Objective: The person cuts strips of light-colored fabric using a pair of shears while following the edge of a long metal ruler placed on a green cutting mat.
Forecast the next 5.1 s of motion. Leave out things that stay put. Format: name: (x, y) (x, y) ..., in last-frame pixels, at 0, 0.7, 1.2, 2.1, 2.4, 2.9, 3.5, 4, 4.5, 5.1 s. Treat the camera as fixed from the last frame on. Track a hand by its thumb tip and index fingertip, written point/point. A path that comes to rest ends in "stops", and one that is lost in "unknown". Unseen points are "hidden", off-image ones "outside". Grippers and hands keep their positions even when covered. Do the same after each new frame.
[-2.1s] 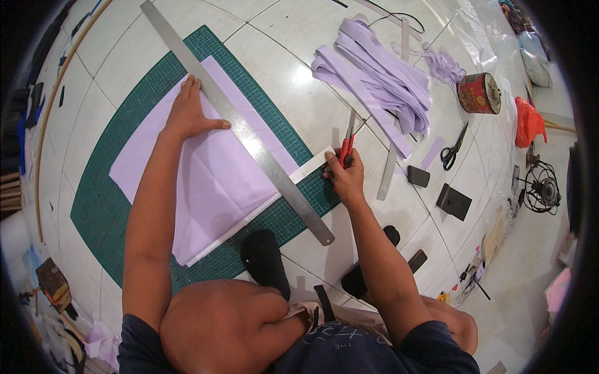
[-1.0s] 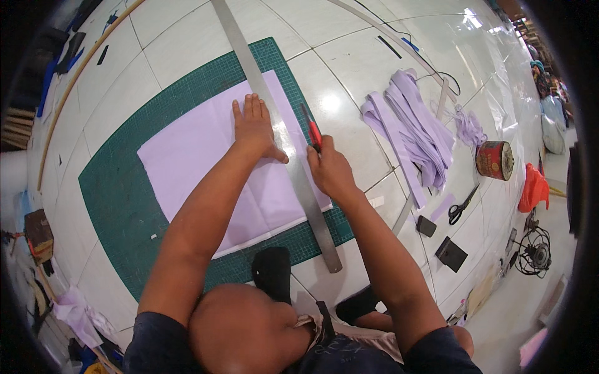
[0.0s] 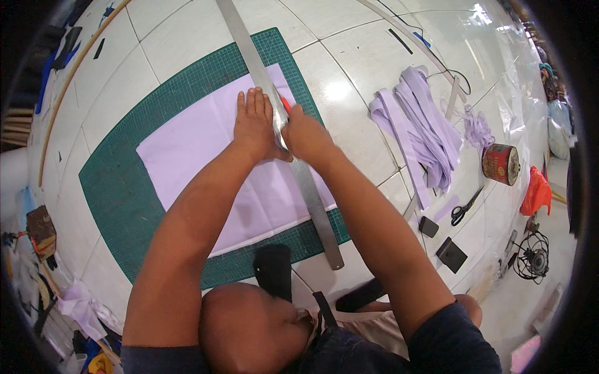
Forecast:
red utility knife: (285, 105) (340, 234) (296, 123) (324, 204) (342, 234) (298, 128) (290, 120) (336, 236) (352, 186) (336, 176)
right hand: (284, 122)/(296, 118) (340, 252)/(351, 246) (295, 145)/(308, 142) (323, 223)/(334, 216) (342, 253)/(351, 245) (296, 148)/(309, 145) (288, 144)/(302, 138) (336, 254)/(345, 247) (334, 201)/(347, 199) (323, 195)/(335, 187)

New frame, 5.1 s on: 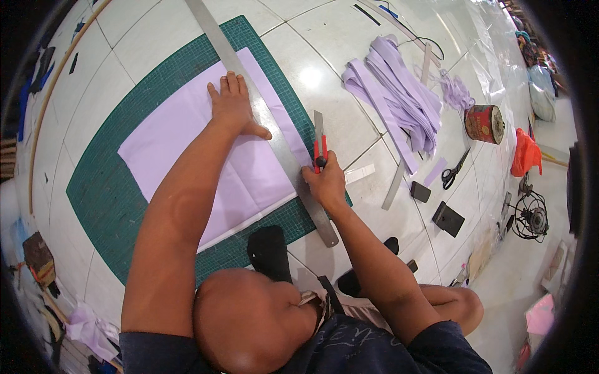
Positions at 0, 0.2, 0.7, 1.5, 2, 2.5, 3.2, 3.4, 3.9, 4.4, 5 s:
red utility knife: (320, 150) (326, 146) (334, 146) (249, 64) (246, 64) (295, 143) (249, 67) (248, 68) (247, 66) (309, 170) (283, 92)
lilac fabric strip: (283, 114) (282, 111) (284, 114) (299, 157) stops
right hand: (309, 170)/(321, 162) (309, 166)/(319, 157) (315, 164)/(327, 158) (248, 82)/(262, 81) (248, 83)/(259, 81) (305, 159)/(309, 152) (246, 82)/(259, 82) (246, 84)/(259, 82) (250, 84)/(261, 82) (315, 191)/(322, 183) (287, 117)/(298, 109)

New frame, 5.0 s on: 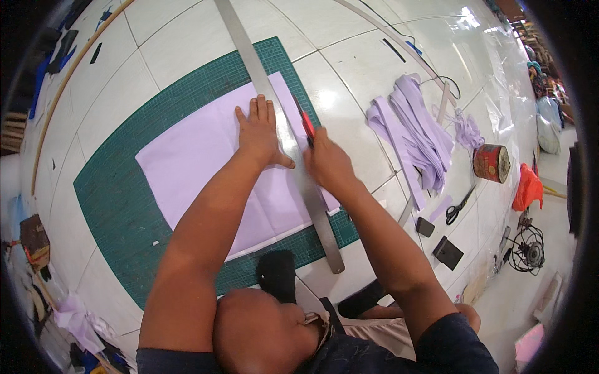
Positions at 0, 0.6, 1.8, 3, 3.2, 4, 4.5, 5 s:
red utility knife: (307, 124) (273, 94) (342, 188) (271, 93) (284, 116) (350, 188) (380, 172) (406, 186)
lilac fabric strip: (301, 135) (301, 135) (301, 140) (315, 187) (315, 187) (305, 144) (341, 138) (397, 126)
left hand: (287, 167)/(266, 102) (283, 169)/(265, 104) (270, 83)/(263, 72) (268, 136)/(254, 86) (271, 139)/(255, 86) (278, 85)/(262, 70) (348, 82)/(340, 73) (404, 52)/(391, 31)
right hand: (308, 149)/(319, 142) (268, 107)/(282, 111) (337, 206)/(342, 199) (273, 121)/(282, 111) (290, 136)/(295, 131) (346, 206)/(353, 201) (345, 180)/(366, 169) (373, 191)/(401, 175)

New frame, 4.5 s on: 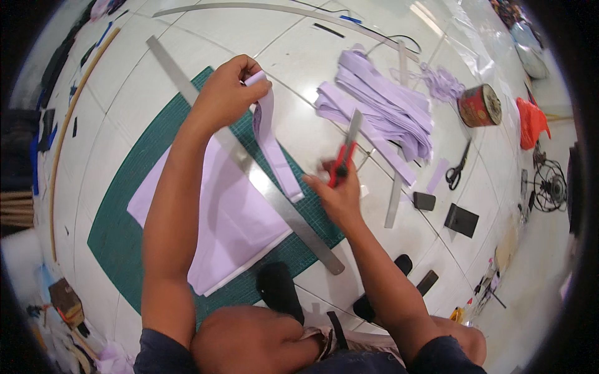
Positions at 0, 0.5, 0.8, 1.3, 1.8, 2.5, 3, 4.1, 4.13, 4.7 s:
long steel ruler: (242, 161) (242, 161) (242, 161) (242, 161) (236, 157) (229, 165) (232, 165) (243, 172) stops
red utility knife: (343, 159) (377, 164) (406, 170) (371, 191) (304, 230) (308, 242) (328, 222) (336, 187) stops
short white measuring strip: (345, 201) (345, 201) (345, 201) (345, 201) (345, 201) (345, 201) (345, 201) (306, 208) stops
lilac fabric strip: (268, 142) (313, 107) (364, 128) (371, 134) stops
left hand: (264, 84)/(257, 78) (274, 30)/(266, 16) (334, 80)/(326, 67) (227, 100)/(212, 88) (204, 149)/(186, 133) (200, 149)/(188, 133) (209, 151)/(190, 127) (230, 175)/(200, 129) stops
right hand: (304, 179)/(329, 161) (340, 181)/(368, 155) (393, 185)/(408, 180) (360, 200)/(376, 193) (303, 245)/(314, 231) (303, 259)/(314, 246) (318, 232)/(333, 226) (322, 194)/(331, 185) stops

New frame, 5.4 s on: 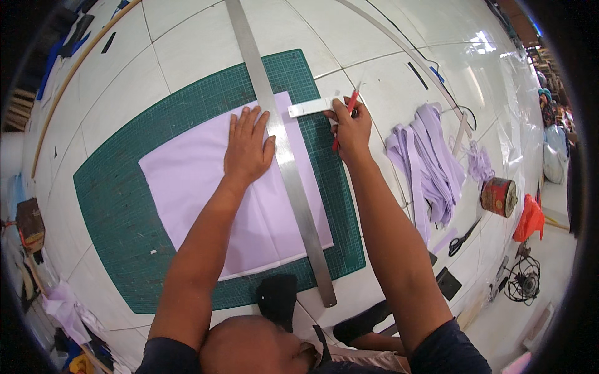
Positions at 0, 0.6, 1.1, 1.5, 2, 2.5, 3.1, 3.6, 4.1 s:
long steel ruler: (285, 157) (282, 151) (283, 162) (287, 172) (293, 180) stops
red utility knife: (350, 108) (332, 91) (365, 150) (375, 226) (367, 222) (390, 220) (326, 166) (285, 114) (292, 138)
short white measuring strip: (314, 106) (300, 96) (329, 157) (348, 231) (342, 232) (366, 229) (379, 231) stops
left hand: (270, 138)/(266, 114) (270, 139)/(265, 115) (268, 138)/(262, 114) (276, 142)/(260, 108) (275, 167)/(261, 107) (279, 170)/(270, 123) (287, 194)/(271, 126) stops
right hand: (336, 99)/(341, 100) (317, 91)/(325, 93) (351, 146)/(352, 144) (364, 223)/(366, 218) (353, 224)/(358, 220) (377, 221)/(383, 218) (319, 182)/(332, 179) (276, 135)/(288, 134) (288, 158)/(301, 155)

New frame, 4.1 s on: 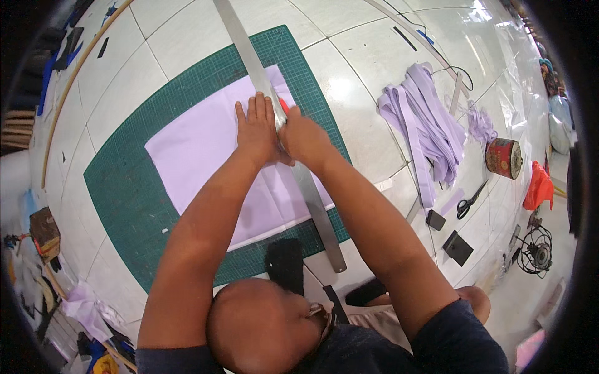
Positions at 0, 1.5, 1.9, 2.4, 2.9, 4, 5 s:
red utility knife: (284, 107) (290, 104) (273, 86) (290, 124) (341, 234) (271, 81) (401, 221)
right hand: (281, 125)/(295, 121) (286, 123)/(299, 120) (268, 102)/(282, 104) (288, 143)/(300, 139) (341, 254)/(351, 250) (266, 97)/(280, 97) (398, 241)/(407, 228)

